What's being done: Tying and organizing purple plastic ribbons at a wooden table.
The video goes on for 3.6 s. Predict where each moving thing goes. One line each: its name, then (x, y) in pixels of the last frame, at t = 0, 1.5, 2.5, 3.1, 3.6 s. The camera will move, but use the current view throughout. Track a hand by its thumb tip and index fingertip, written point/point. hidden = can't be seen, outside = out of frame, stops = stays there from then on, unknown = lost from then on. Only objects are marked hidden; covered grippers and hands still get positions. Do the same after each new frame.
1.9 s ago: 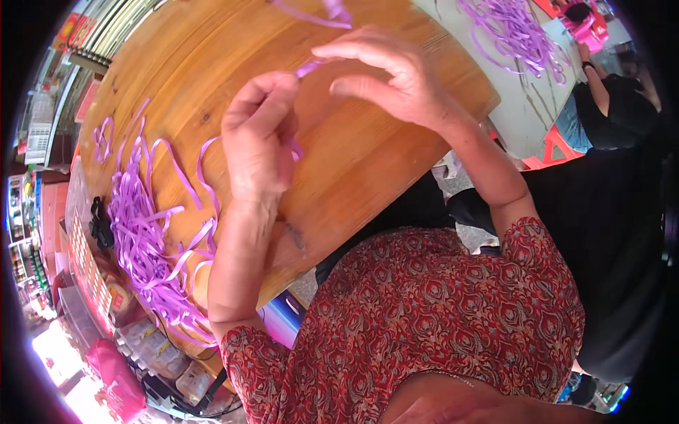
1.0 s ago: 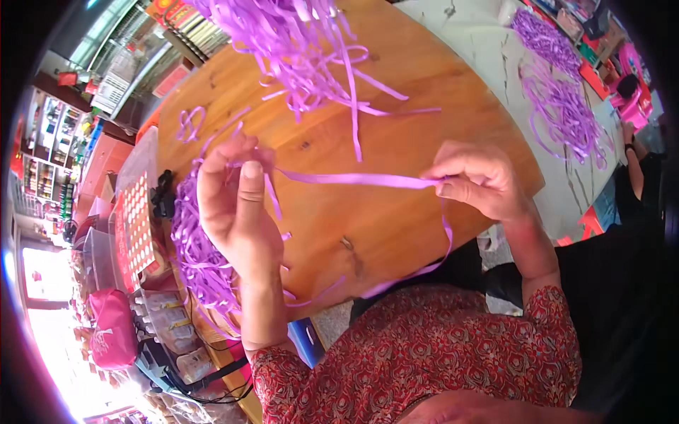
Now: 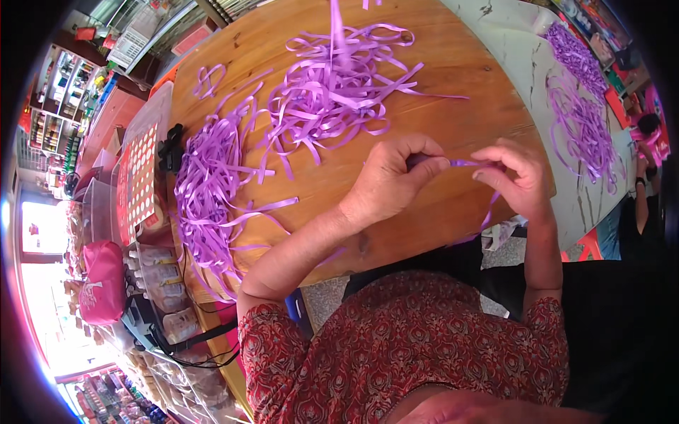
purple ribbon with clasp: (458, 163) (445, 142) (471, 151) (475, 149) (472, 159)
left hand: (440, 166)/(438, 166) (419, 136)/(416, 124) (464, 140)/(463, 119) (462, 151)/(461, 147) (469, 159)/(467, 154)
right hand: (477, 175)/(479, 156) (494, 143)/(486, 129) (494, 152)/(486, 127) (505, 158)/(505, 133) (488, 169)/(486, 158)

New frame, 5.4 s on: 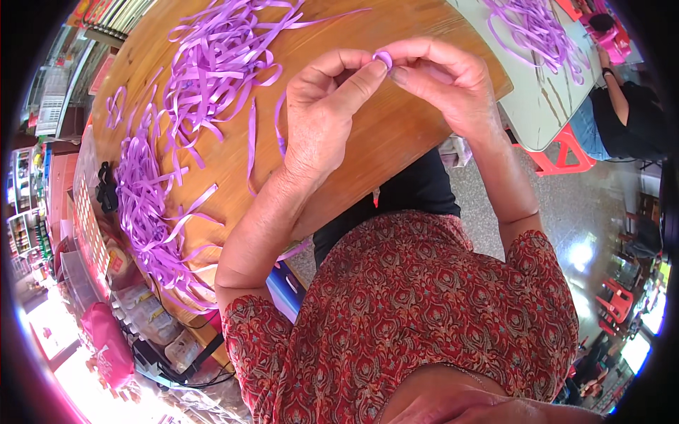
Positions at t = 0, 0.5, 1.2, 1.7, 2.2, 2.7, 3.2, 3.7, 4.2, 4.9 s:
purple ribbon with clasp: (382, 59) (355, 64) (364, 53) (370, 53) (368, 57) (377, 62) (377, 63) (377, 65) (383, 71) (385, 69)
left hand: (378, 66)/(380, 63) (366, 66)/(366, 64) (368, 57)/(363, 58) (374, 65)/(369, 60) (367, 65)/(366, 56) (371, 73)/(375, 57) (369, 71)/(379, 57) (366, 66)/(377, 61) (375, 74)/(382, 71) (370, 69)/(382, 63)
right hand: (396, 75)/(382, 51) (394, 74)/(367, 53) (393, 55)/(388, 36) (392, 52)/(385, 46) (385, 53)/(377, 55) (396, 59)/(388, 58) (395, 63)/(389, 51) (405, 64)/(405, 54) (413, 72)/(415, 62) (401, 67)/(400, 51)

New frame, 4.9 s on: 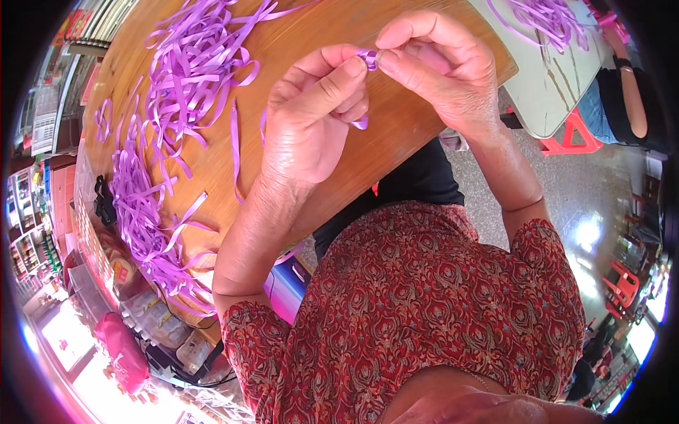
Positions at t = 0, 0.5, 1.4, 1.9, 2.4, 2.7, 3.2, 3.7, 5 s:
purple ribbon with clasp: (367, 59) (365, 62) (378, 55) (351, 107) (270, 94) (257, 132) (267, 158) (268, 159) (286, 99)
left hand: (348, 62)/(363, 54) (350, 65)/(359, 57) (361, 65)/(364, 60) (367, 68)/(370, 63) (391, 80)/(385, 63) (256, 98)/(241, 86) (274, 159)/(266, 153) (283, 154)/(271, 145) (177, 227)/(170, 232)
right hand: (384, 58)/(380, 39) (387, 63)/(384, 50) (394, 49)/(390, 41) (385, 62)/(376, 47) (447, 43)/(440, 32) (435, 3)/outside (287, 146)/(257, 138) (299, 148)/(276, 136) outside

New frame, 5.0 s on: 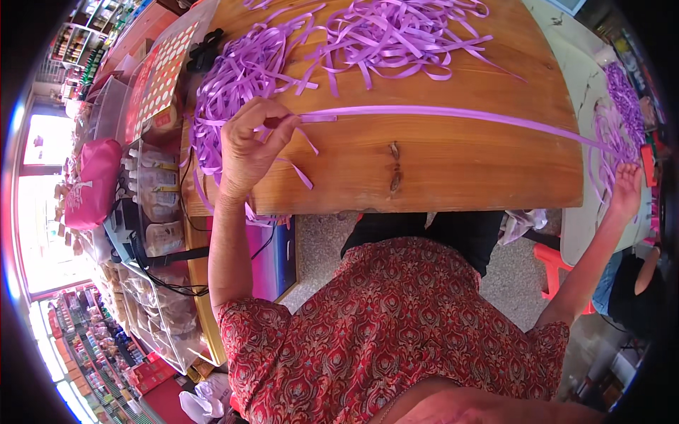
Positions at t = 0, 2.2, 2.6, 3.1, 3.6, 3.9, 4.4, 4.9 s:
purple ribbon with clasp: (446, 111) (474, 97) (474, 106) (471, 104) (481, 101) (474, 99) (474, 104) (481, 107)
left hand: (294, 118)/(287, 116) (458, 102)/(464, 98) (460, 105)/(462, 111) (458, 98)/(460, 102) (457, 104)/(458, 93) (457, 107)/(458, 93) (462, 112)/(462, 103) (462, 113)/(462, 106)
right hand: (637, 169)/(634, 161) (472, 114)/(469, 87) (470, 117)/(475, 95) (477, 114)/(481, 92) (490, 115)/(497, 99) (482, 116)/(483, 94) (482, 114)/(486, 99) (476, 111)/(484, 90)

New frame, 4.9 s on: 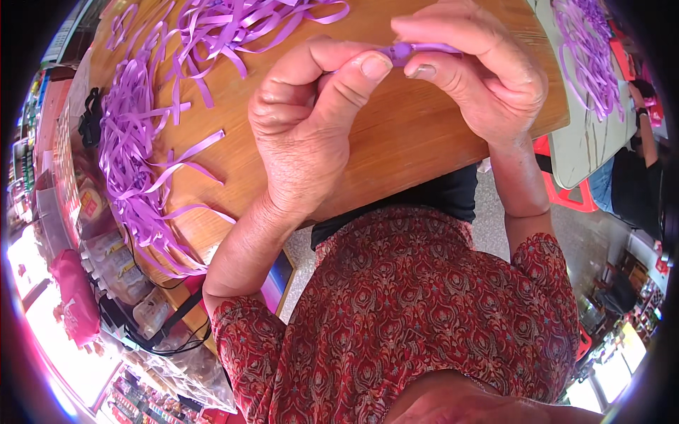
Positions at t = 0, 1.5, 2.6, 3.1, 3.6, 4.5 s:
purple ribbon with clasp: (400, 53) (381, 48) (383, 50) (391, 60) (402, 76) (398, 64)
left hand: (373, 68)/(368, 57) (367, 66)/(364, 56) (374, 64)/(369, 48) (374, 75)/(376, 57) (384, 93)/(382, 71) (381, 78)/(381, 64)
right hand: (396, 55)/(397, 17) (400, 57)/(382, 5) (420, 59)/(412, 23) (424, 56)/(416, 32) (410, 85)/(407, 63) (414, 78)/(415, 68)

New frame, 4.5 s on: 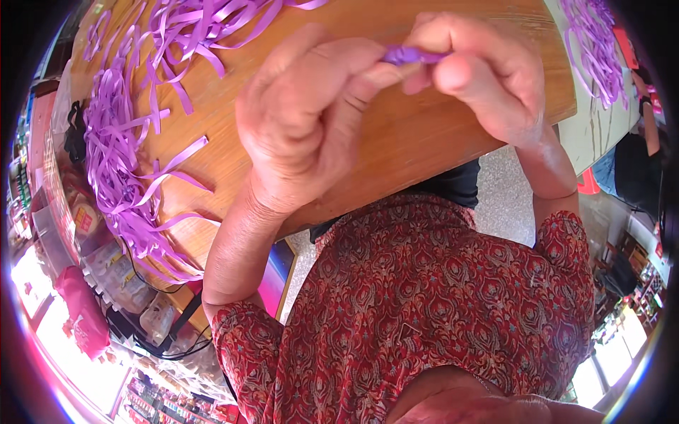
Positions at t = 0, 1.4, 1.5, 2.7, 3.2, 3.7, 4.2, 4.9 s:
purple ribbon with clasp: (405, 55) (420, 82) (417, 81) (417, 82) (423, 119) (385, 63) (370, 54) (401, 40)
left hand: (385, 71)/(385, 55) (405, 100)/(405, 78) (403, 97)/(404, 76) (416, 110)/(403, 65) (433, 162)/(410, 114) (363, 81)/(366, 54) (361, 81)/(364, 61) (368, 64)/(367, 42)
right hand: (426, 73)/(426, 59) (451, 79)/(434, 48) (450, 80)/(434, 48) (447, 87)/(437, 58) (444, 114)/(432, 86) (422, 113)/(390, 50) (422, 63)/outside (450, 46)/(438, 23)

